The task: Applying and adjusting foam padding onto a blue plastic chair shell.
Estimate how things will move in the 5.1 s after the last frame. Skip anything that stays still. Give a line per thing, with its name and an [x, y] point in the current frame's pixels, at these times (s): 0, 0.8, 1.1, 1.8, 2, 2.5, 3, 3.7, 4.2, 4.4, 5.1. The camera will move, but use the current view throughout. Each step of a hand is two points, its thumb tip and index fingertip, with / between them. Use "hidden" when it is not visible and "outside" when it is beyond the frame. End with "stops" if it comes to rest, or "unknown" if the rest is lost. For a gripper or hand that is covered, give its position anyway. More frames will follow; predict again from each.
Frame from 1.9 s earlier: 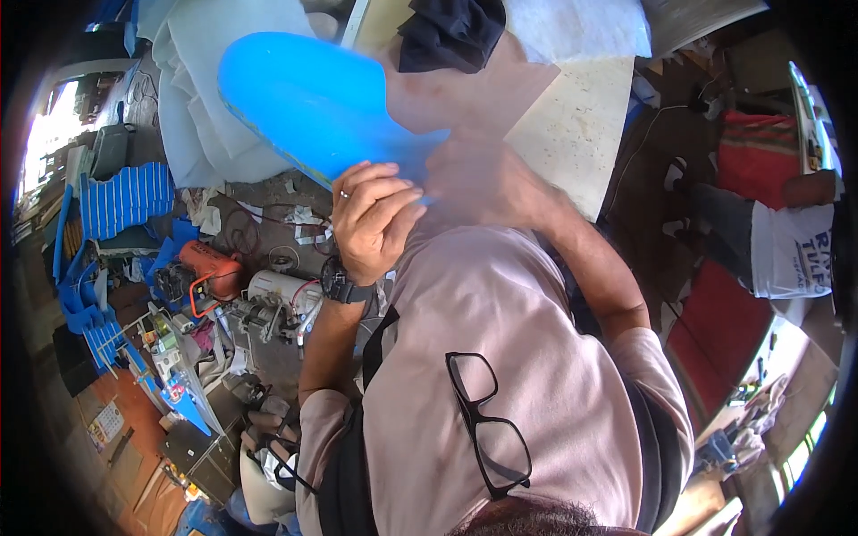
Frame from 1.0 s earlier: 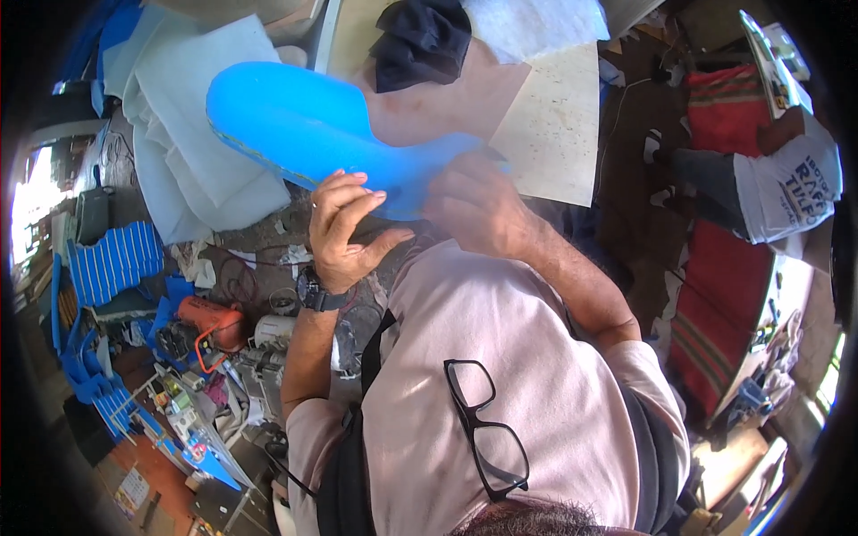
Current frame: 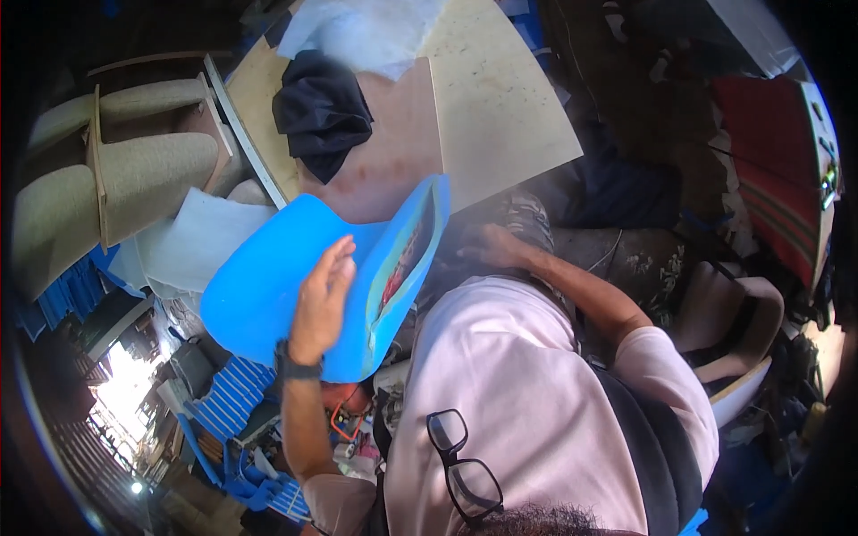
blue foam-covered chair shell with plywood seat: [342, 261] [342, 252] [330, 263] [342, 264] [377, 250] [430, 234] [406, 202] [411, 197] [413, 199] [414, 199] [404, 202]
left hand: [351, 264]/[349, 241] [365, 304]/[359, 277] [371, 357]/[337, 334] [283, 373]/[240, 351] [300, 363]/[275, 346] [279, 329]/[271, 304] [409, 229]/[402, 191] [392, 201]/[384, 175] [396, 211]/[389, 188] [401, 218]/[391, 194] [395, 199]/[390, 191]
right hand: [460, 255]/[464, 242] [462, 239]/[460, 233] [462, 154]/[462, 158] [461, 113]/[472, 127] [549, 77]/[555, 89] [555, 107]/[573, 84] [477, 167]/[465, 146] [451, 171]/[461, 158] [469, 150]/[475, 148] [472, 160]/[478, 150] [434, 186]/[444, 174]

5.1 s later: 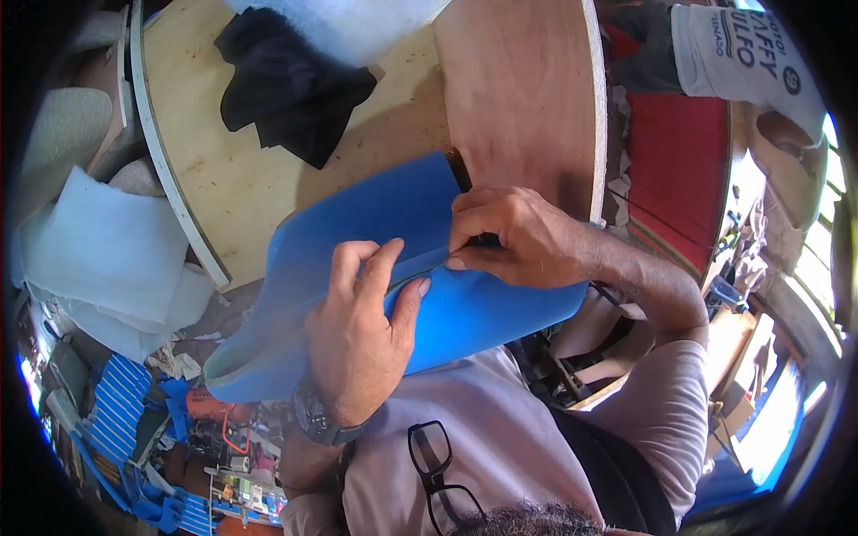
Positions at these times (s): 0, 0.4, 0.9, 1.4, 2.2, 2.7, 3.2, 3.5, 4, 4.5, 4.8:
blue foam-covered chair shell with plywood seat: [422, 281] [423, 283] [386, 295] [383, 299] [440, 289] [450, 271] [444, 262] [444, 262] [365, 318] [366, 314] [362, 321]
left hand: [417, 280]/[407, 267] [420, 277]/[407, 276] [371, 310]/[354, 290] [362, 287]/[354, 291] [338, 279]/[328, 275] [276, 344]/[263, 325] [291, 320]/[288, 307] [286, 312]/[277, 296] [312, 313]/[297, 293] [311, 301]/[305, 302] [303, 318]/[286, 311]
right hand: [459, 269]/[466, 253] [449, 261]/[454, 252] [409, 291]/[408, 264] [399, 283]/[399, 269] [375, 264]/[391, 208] [319, 303]/[320, 274] [313, 301]/[325, 289] [315, 297]/[323, 275] [357, 301]/[345, 271] [346, 284]/[348, 272] [345, 284]/[354, 269]

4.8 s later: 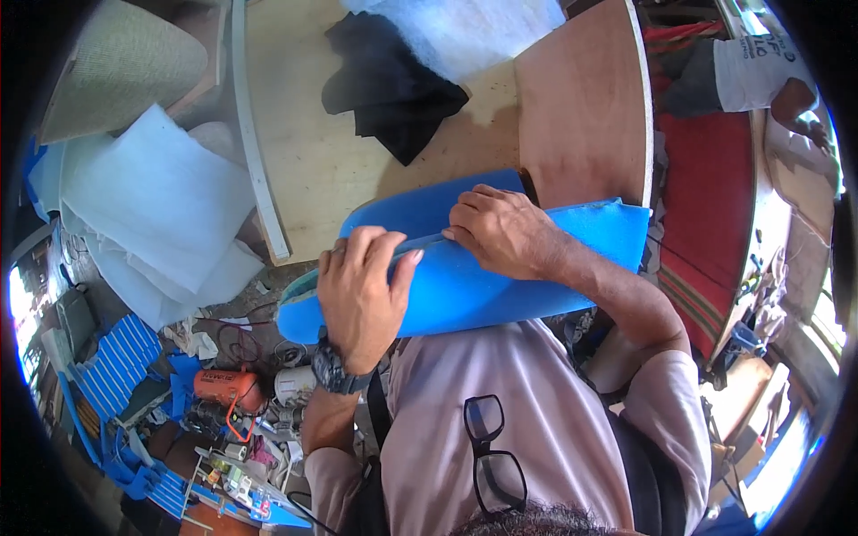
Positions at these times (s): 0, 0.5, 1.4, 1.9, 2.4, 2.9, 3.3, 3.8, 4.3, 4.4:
blue foam-covered chair shell with plywood seat: [463, 268] [451, 272] [508, 227] [513, 220] [443, 275] [414, 275] [414, 273] [419, 280] [442, 277] [444, 275]
left hand: [412, 255]/[398, 245] [382, 264]/[370, 245] [362, 244]/[350, 233] [356, 235]/[348, 223] [277, 312]/[261, 300] [328, 301]/[309, 264] [326, 294]/[319, 270] [318, 280]/[314, 264] [335, 267]/[333, 263] [337, 265]/[334, 253]
right hand: [451, 236]/[460, 226] [416, 258]/[421, 241] [372, 231]/[379, 210] [372, 208]/[380, 191] [401, 207]/[408, 199] [340, 291]/[332, 250] [336, 285]/[331, 260] [352, 252]/[358, 240] [357, 248]/[358, 238] [374, 226]/[377, 226]

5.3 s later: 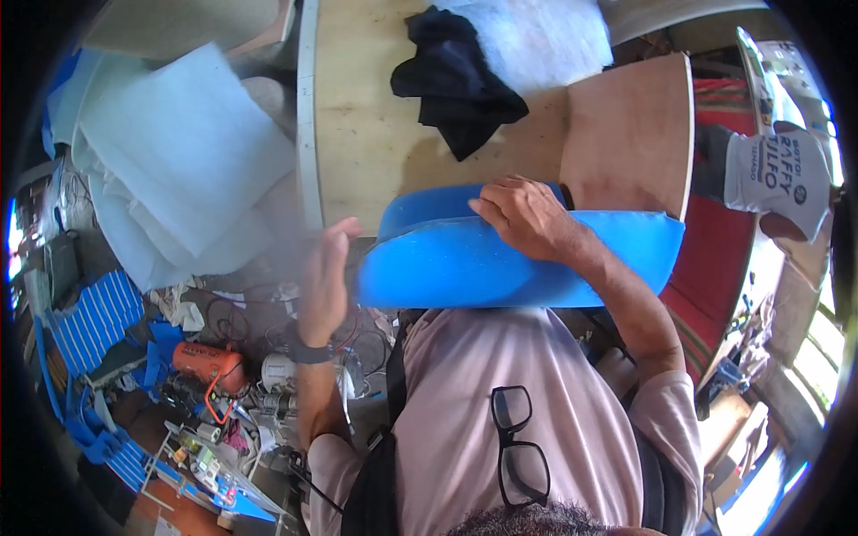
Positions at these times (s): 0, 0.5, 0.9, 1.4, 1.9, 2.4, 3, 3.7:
blue foam-covered chair shell with plywood seat: [516, 255] [515, 250] [509, 255] [516, 240] [535, 241] [563, 212] [531, 172] [527, 193]
left hand: [337, 236]/[352, 222] [388, 245]/[381, 218] [391, 223]/[369, 192] [388, 222]/[387, 205] [308, 278]/[327, 242] [298, 186]/[357, 140] [477, 228]/[446, 192] [477, 184]/[465, 158]
right hand: [475, 211]/[484, 205] [394, 286]/[396, 215] [384, 240]/[388, 186] [507, 246]/[510, 180] [650, 247]/[671, 222] [616, 245]/[599, 241] [538, 256]/[533, 264] [512, 354]/[515, 344]

